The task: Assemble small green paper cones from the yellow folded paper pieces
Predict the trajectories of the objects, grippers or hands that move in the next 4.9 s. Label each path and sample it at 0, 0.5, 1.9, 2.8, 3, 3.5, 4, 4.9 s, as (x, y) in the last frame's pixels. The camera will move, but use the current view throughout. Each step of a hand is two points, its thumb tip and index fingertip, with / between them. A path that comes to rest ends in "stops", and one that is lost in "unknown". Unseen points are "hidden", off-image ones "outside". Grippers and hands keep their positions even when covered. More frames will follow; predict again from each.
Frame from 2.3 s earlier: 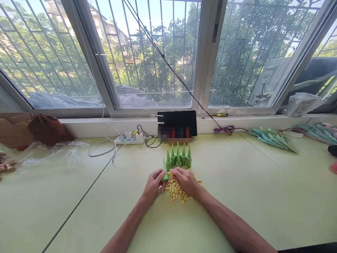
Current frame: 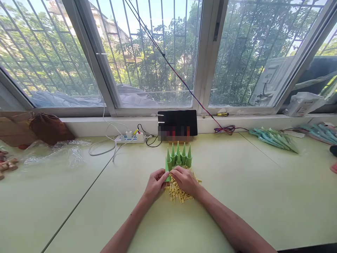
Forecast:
left hand: (170, 172)/(166, 180) (170, 172)/(166, 179) (167, 171)/(167, 177) (169, 172)/(167, 177) (171, 175)/(170, 177) (171, 177)/(171, 176) (169, 173)/(170, 174) (169, 174)/(168, 177)

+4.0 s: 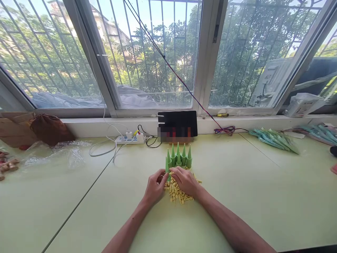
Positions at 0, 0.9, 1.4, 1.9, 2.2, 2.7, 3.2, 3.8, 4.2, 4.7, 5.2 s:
right hand: (173, 175)/(169, 171) (173, 175)/(168, 171) (172, 175)/(170, 176) (173, 174)/(170, 175) (173, 173)/(170, 175) (173, 174)/(170, 176) (174, 174)/(171, 175) (172, 175)/(169, 172) (172, 175)/(170, 174) (175, 173)/(174, 179) (173, 174)/(169, 170)

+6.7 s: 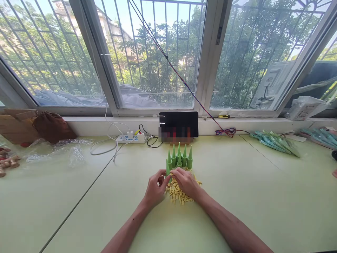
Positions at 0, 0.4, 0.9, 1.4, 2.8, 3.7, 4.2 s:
left hand: (170, 176)/(169, 176) (166, 171)/(165, 176) (167, 173)/(166, 180) (173, 177)/(172, 182) (171, 176)/(166, 183) (172, 177)/(169, 180) (169, 171)/(169, 177)
right hand: (173, 175)/(169, 174) (173, 176)/(168, 172) (173, 177)/(169, 174) (175, 176)/(175, 181) (172, 176)/(169, 177) (174, 176)/(175, 181) (172, 176)/(170, 172)

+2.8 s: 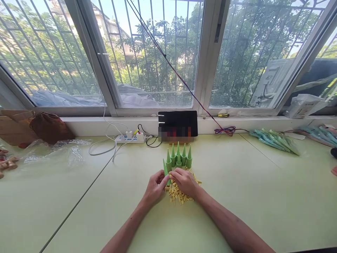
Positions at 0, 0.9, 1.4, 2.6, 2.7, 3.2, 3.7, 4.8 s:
right hand: (171, 176)/(169, 177) (173, 175)/(175, 181) (171, 176)/(169, 171) (173, 174)/(171, 176) (173, 174)/(170, 174) stops

